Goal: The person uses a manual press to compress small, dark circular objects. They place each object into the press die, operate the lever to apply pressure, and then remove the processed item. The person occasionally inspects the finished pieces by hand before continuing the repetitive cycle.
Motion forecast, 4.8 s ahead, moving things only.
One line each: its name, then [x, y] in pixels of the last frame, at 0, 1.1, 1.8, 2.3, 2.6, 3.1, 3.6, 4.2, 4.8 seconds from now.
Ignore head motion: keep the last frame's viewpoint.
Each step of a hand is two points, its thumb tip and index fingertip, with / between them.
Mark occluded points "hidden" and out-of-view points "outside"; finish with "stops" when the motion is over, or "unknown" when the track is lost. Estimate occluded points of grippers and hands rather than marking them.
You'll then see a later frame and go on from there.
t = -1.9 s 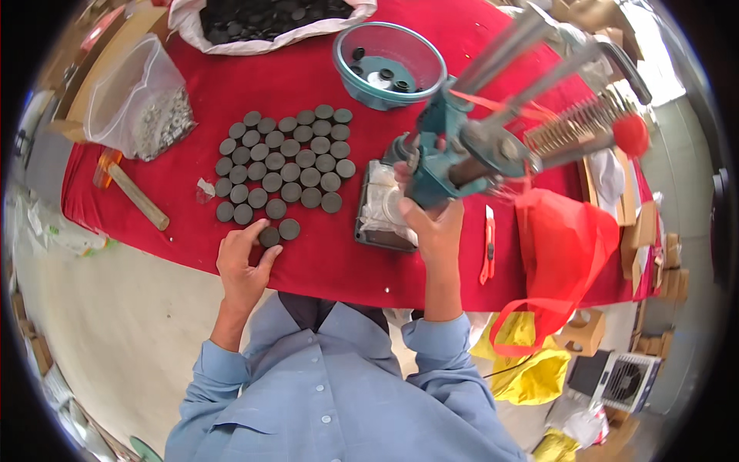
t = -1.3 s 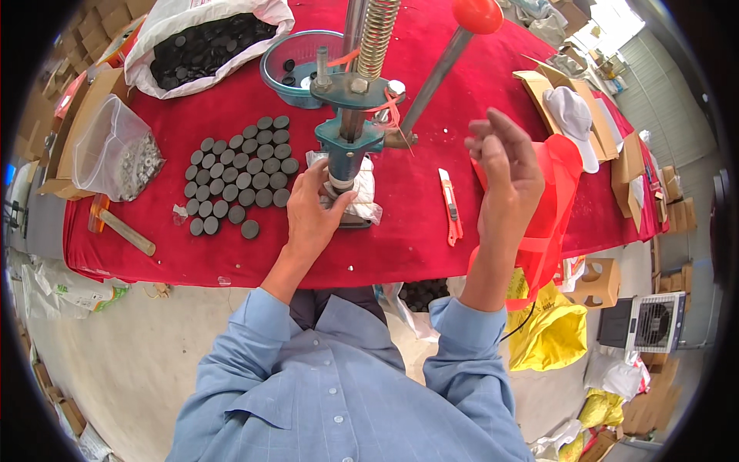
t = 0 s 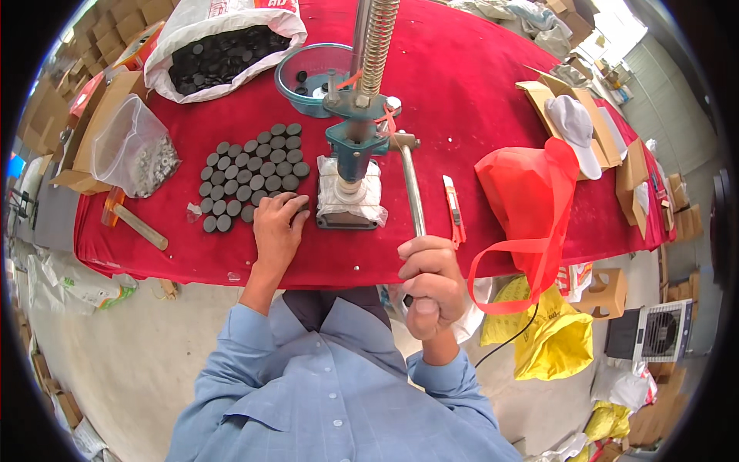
metal press lever with red ball knob: [415, 202] [416, 198] [445, 124] [440, 116] [427, 184] [422, 194] [438, 103] [417, 207] [417, 204]
dark round cap: [297, 211] hidden hidden hidden [450, 231] stops
dark round cap: [301, 170] [301, 171] [323, 193] [337, 190] [345, 186] [359, 180] [376, 173] stops
dark round cap: [248, 214] [248, 214] [248, 214] [248, 214] [248, 214] [269, 234] [336, 189] hidden hidden
dark round cap: [290, 182] [290, 182] [290, 182] [290, 182] [290, 182] [290, 182] [290, 182] [286, 197] [316, 195]
left hand: [305, 215]/[301, 195] [304, 192]/[309, 170] [321, 202]/[310, 171] [357, 195]/[336, 156] [337, 205]/[328, 178] [275, 237]/[270, 222] [353, 197]/[334, 163] [293, 213]/[297, 192] [321, 207]/[306, 180]
right hand: [417, 295]/[406, 282] [424, 298]/[413, 278] [480, 61]/[448, 74] [501, 46]/[449, 66] [463, 263]/[438, 230] [436, 292]/[422, 253] [482, 16]/[441, 54] [425, 314]/[410, 276] [426, 312]/[410, 274]

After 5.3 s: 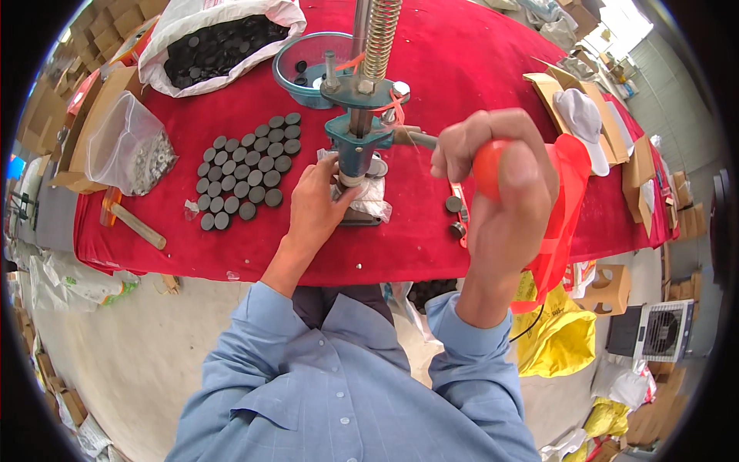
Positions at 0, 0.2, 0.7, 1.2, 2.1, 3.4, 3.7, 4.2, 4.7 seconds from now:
metal press lever with red ball knob: [439, 143] [424, 187] [424, 188] [437, 142] [435, 147] [438, 129] [435, 153] [421, 195] [446, 114]
dark round cap: [283, 164] [285, 167] [290, 175] [342, 184] hidden hidden hidden hidden hidden
dark round cap: [274, 198] [274, 198] [274, 198] [274, 198] [317, 190] hidden hidden hidden hidden
dark round cap: [271, 179] [271, 179] [271, 179] [271, 179] [271, 179] [343, 186] hidden hidden hidden
dark round cap: [292, 147] [292, 147] [292, 147] [292, 147] [292, 147] [292, 147] [292, 147] [294, 153] [340, 188]
left hand: [356, 190]/[339, 157] [327, 185]/[316, 162] [297, 181]/[293, 160] [355, 191]/[339, 159] [324, 201]/[310, 167] [350, 199]/[336, 160] [353, 192]/[337, 157] [300, 164]/[299, 145] [342, 199]/[330, 165]
right hand: [511, 153]/[463, 145] [448, 303]/[424, 265] [453, 287]/[429, 251] [509, 133]/[457, 140] [509, 162]/[455, 158] [518, 91]/[460, 119] [512, 188]/[452, 175] [436, 310]/[411, 267] [510, 54]/[450, 81]

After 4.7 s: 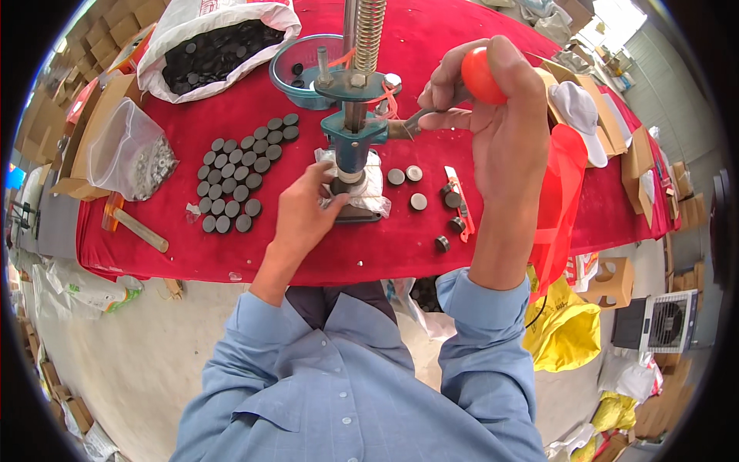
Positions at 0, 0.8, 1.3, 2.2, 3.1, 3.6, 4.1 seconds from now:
metal press lever with red ball knob: [439, 105] [420, 187] [429, 107] [423, 159] [431, 64] stops
dark round cap: [253, 207] [256, 212] [336, 181] [339, 182] [296, 228] [313, 240] [308, 258]
dark round cap: hidden hidden hidden hidden [392, 173] [351, 228] [348, 251]
left hand: [343, 197]/[330, 163] [261, 218]/[258, 196] [343, 193]/[326, 153] [356, 188]/[336, 152] [309, 250]/[285, 203] [327, 248]/[333, 234] [347, 263]/[335, 242]
right hand: [497, 44]/[442, 73] [441, 298]/[415, 258] [504, 44]/[440, 75] [470, 227]/[438, 189] [392, 183]/[386, 161] [359, 236]/[365, 202] [349, 260]/[357, 240]

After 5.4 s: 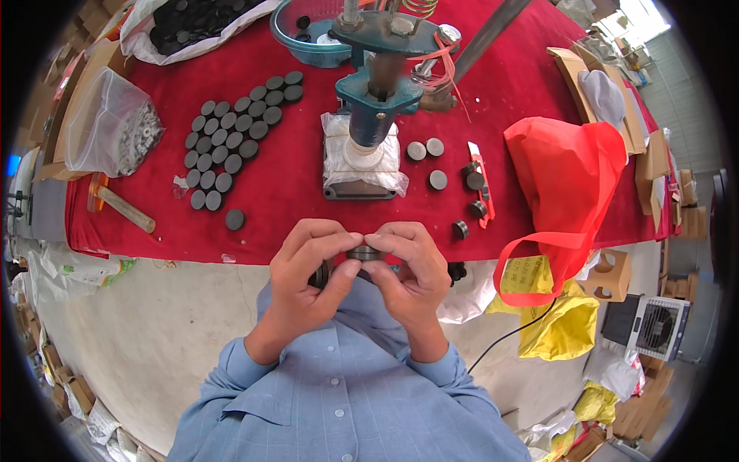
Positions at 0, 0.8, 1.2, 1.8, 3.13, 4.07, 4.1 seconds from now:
dark round cap: [320, 275] [322, 243] [341, 237] [359, 265] [341, 242] [345, 261] [346, 261]
dark round cap: [364, 252] [385, 231] [376, 261] [397, 279] [376, 263] hidden hidden
left hand: [351, 260]/[356, 238] [294, 204]/[345, 211] [313, 239]/[350, 206] [351, 270]/[347, 253] [325, 225]/[353, 225] [352, 238]/[358, 231] [353, 238]/[359, 232]
right hand: [361, 262]/[371, 238] [393, 226]/[382, 210] [343, 258]/[353, 233] [362, 267]/[366, 248] [353, 259]/[352, 222] [416, 167]/[420, 143] [417, 167]/[423, 142]

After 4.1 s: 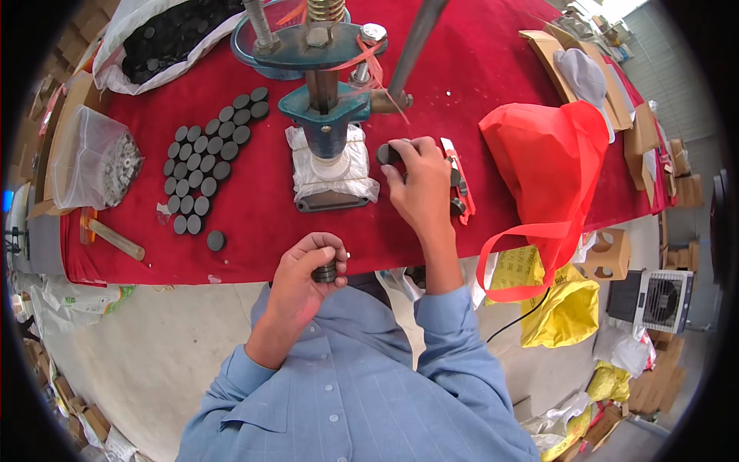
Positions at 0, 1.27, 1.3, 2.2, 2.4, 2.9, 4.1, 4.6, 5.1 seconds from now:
dark round cap: [324, 271] hidden hidden [300, 261] [297, 268] hidden hidden hidden hidden
dark round cap: [387, 154] [350, 248] [350, 248] [313, 250] [305, 259] hidden hidden hidden hidden
dark round cap: hidden hidden hidden hidden hidden [355, 236] [347, 243] [381, 218] [395, 200]
left hand: [329, 248]/[336, 241] [338, 262]/[336, 242] [337, 261]/[335, 242] [279, 216]/[295, 233] [287, 225]/[300, 237] [340, 255]/[328, 223] [347, 262]/[353, 248] [368, 239]/[366, 217] [395, 212]/[396, 178]
right hand: [390, 169]/[392, 144] [354, 260]/[358, 235] [353, 260]/[356, 236] [360, 103]/[367, 85] [363, 104]/[370, 86] [357, 245]/[377, 195] [352, 250]/[359, 210] [386, 235]/[388, 216] [424, 191]/[453, 158]

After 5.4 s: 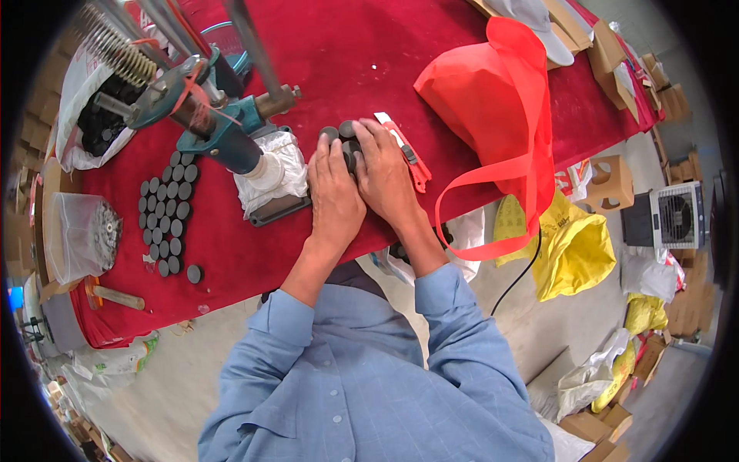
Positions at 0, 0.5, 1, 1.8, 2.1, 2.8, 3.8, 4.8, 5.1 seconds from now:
metal press lever with red ball knob: [249, 37] [249, 37] [249, 37] [249, 37] [249, 37] [194, 39] [173, 165] [280, 172] [284, 174]
red utility knife: [405, 151] [405, 151] [412, 123] stops
dark round cap: [195, 274] [195, 274] [195, 274] [195, 274] [193, 273] [242, 182] hidden [242, 155] [242, 155]
dark round cap: hidden hidden hidden [172, 266] [172, 266] [172, 266] [188, 274] hidden hidden
left hand: [349, 174]/[337, 140] [356, 187]/[337, 145] [379, 158]/[344, 117] [210, 274]/[192, 263] [216, 270]/[203, 259] [281, 175]/[243, 153] [205, 261]/[188, 247] [205, 241]/[188, 230] [196, 255]/[182, 243]
right hand: [358, 156]/[356, 125] [350, 176]/[352, 142] [420, 145]/[423, 127] [349, 209]/[340, 187] [335, 197]/[320, 178] unknown

